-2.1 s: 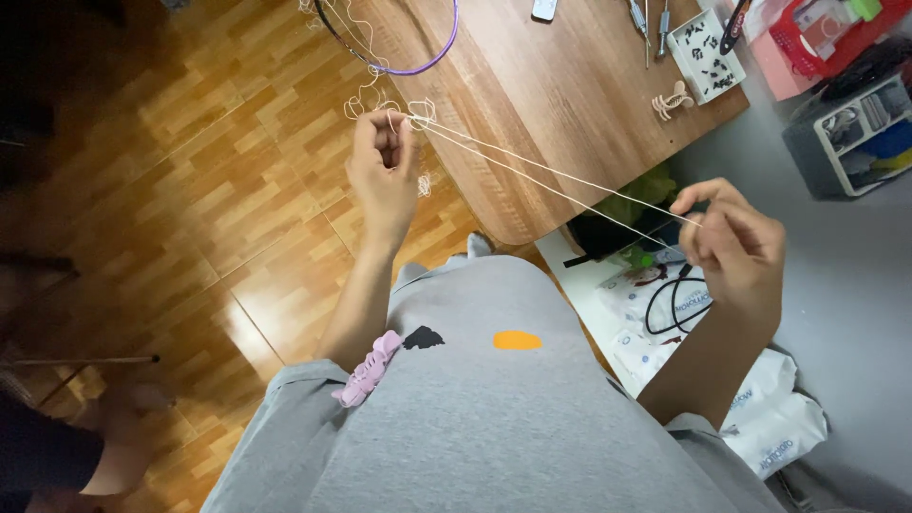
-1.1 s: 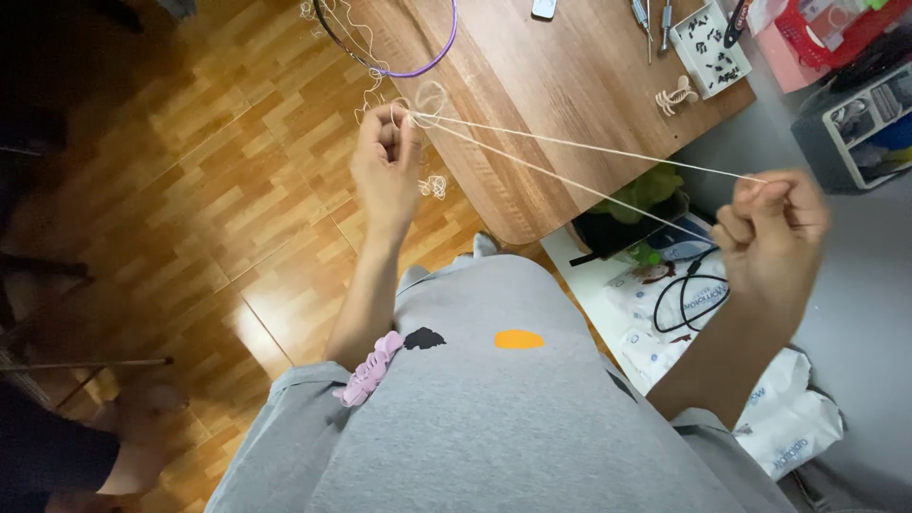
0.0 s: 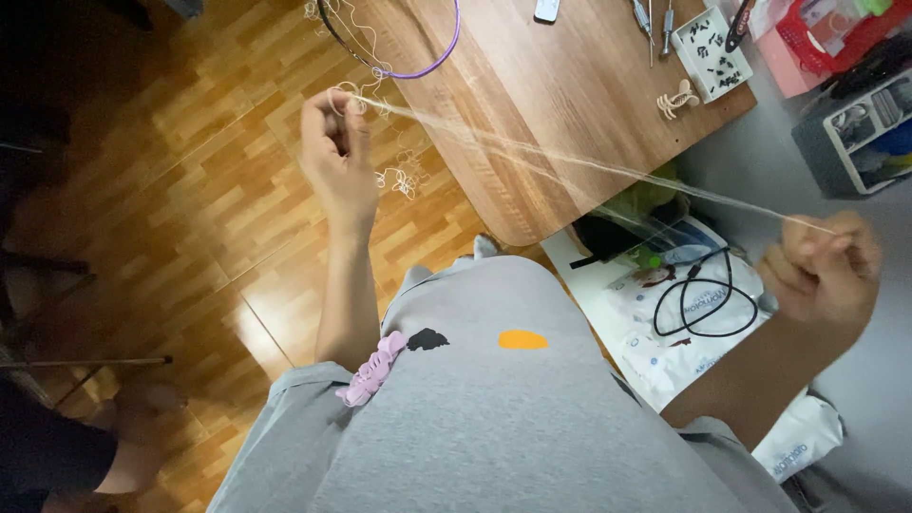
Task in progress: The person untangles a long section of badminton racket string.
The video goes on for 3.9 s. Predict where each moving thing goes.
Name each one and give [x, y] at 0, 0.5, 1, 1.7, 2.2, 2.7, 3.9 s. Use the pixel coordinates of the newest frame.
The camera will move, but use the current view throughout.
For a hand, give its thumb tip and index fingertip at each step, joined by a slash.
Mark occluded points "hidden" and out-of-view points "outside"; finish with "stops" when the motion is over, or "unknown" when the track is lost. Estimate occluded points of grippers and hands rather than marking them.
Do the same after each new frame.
white badminton racket string: [492, 143] [492, 146] [500, 174] [514, 193] [509, 201] [508, 175] [421, 169]
left hand: [353, 104]/[352, 101] [358, 104]/[356, 104] [465, 162]/[463, 158] [505, 198]/[498, 201] [511, 211]/[506, 209] [488, 183]/[482, 186] [255, 120]/[256, 132]
right hand: [833, 253]/[811, 265] [884, 240]/[864, 238] [698, 170]/[694, 176] [549, 215]/[583, 164] [531, 199]/[528, 199] [601, 167]/[590, 185] [695, 232]/[687, 255]

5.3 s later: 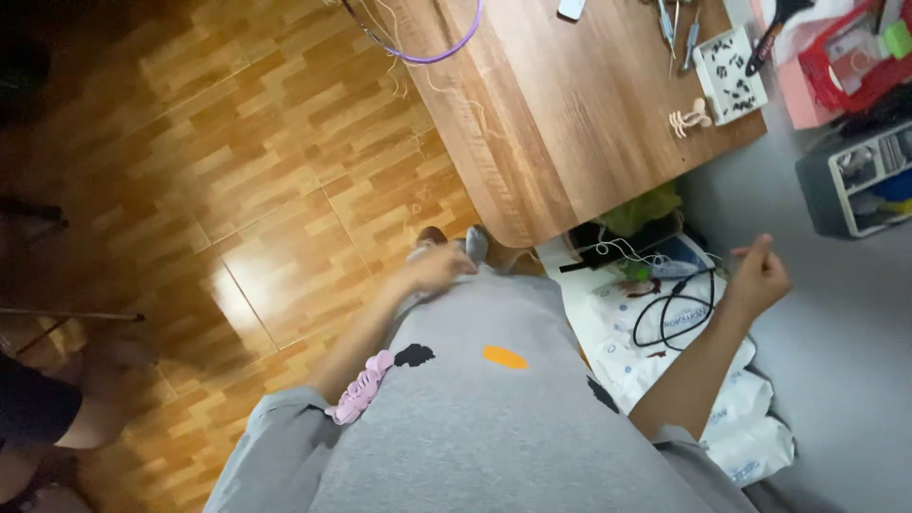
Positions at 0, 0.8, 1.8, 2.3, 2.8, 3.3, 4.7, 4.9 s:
white badminton racket string: [542, 214] [468, 94] [412, 135] outside [399, 16] [411, 24] [427, 36] [425, 27]
left hand: [458, 273]/[475, 268] outside [262, 69]/[277, 74] outside/[365, 11] outside/[356, 3] outside/[367, 1] outside outside
right hand: [764, 238]/[740, 252] [646, 238]/[639, 253] [316, 124]/[318, 127] [312, 176]/[308, 183] [389, 12]/outside [402, 5]/outside [491, 118]/[496, 124] [487, 110]/[499, 116]

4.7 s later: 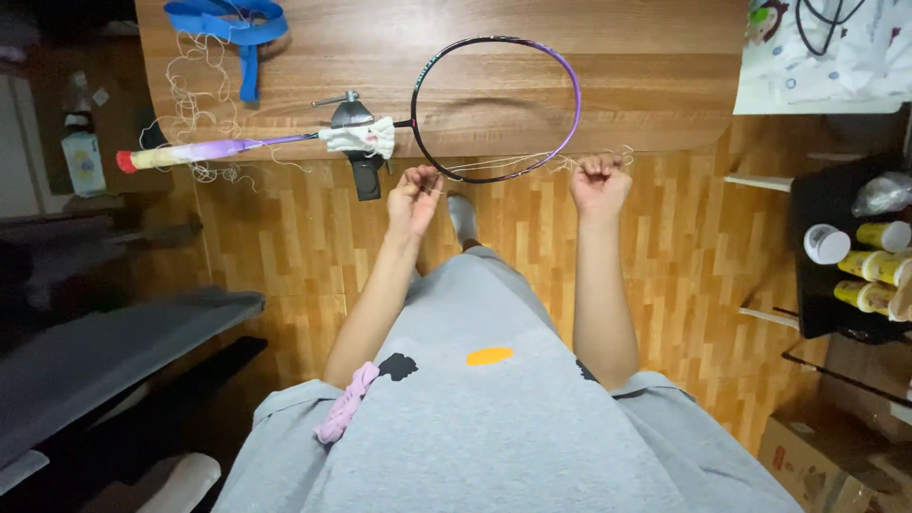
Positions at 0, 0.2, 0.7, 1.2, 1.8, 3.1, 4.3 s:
white badminton racket string: [506, 162] [508, 162] [514, 175] [511, 166] [489, 166] [433, 175] [434, 177]
left hand: [418, 182]/[415, 179] [414, 167]/[418, 178] [411, 161]/[420, 175] [413, 164]/[419, 172] [392, 170]/[386, 168] [383, 243]/[377, 233] [391, 268]/[394, 247]
right hand: [608, 158]/[617, 158] [608, 161]/[622, 154] [618, 158]/[626, 152] [624, 161]/[636, 157] [597, 159]/[607, 151] [411, 318]/[412, 318] [433, 281]/[431, 275]

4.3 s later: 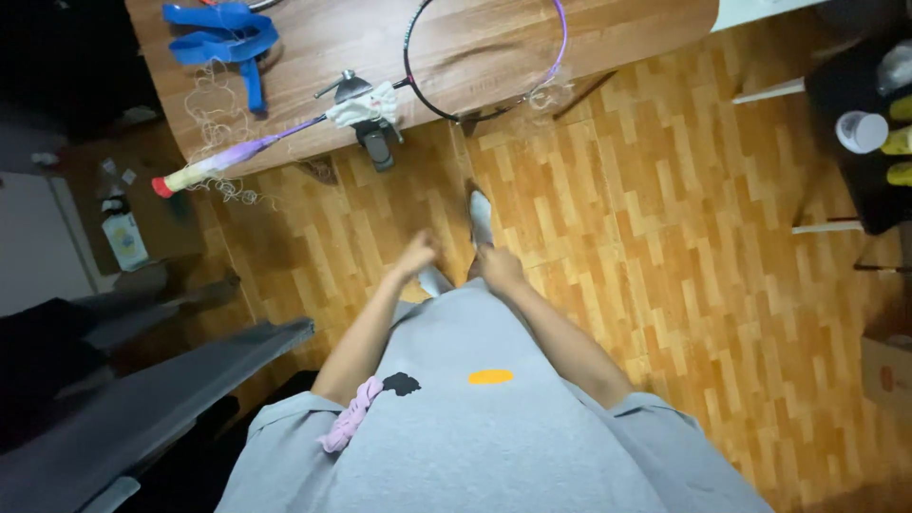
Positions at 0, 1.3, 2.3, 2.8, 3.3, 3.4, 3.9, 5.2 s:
white badminton racket string: [465, 157] [475, 157] [459, 154] [466, 140] [466, 118] [463, 121] [259, 92] [355, 138]
left hand: [441, 256]/[440, 239] [463, 171]/[467, 153] [362, 336]/[363, 342] [440, 177]/[444, 169] [476, 136]/[488, 140] [469, 143]/[476, 142] [378, 204]/[383, 194] [378, 182]/[384, 200]
right hand: [485, 257]/[481, 253] [527, 290]/[528, 290] [468, 199]/[466, 198] [509, 242]/[505, 242] [493, 210]/[491, 195] [486, 184]/[483, 160] [300, 101]/[300, 93] [319, 90]/[310, 120]

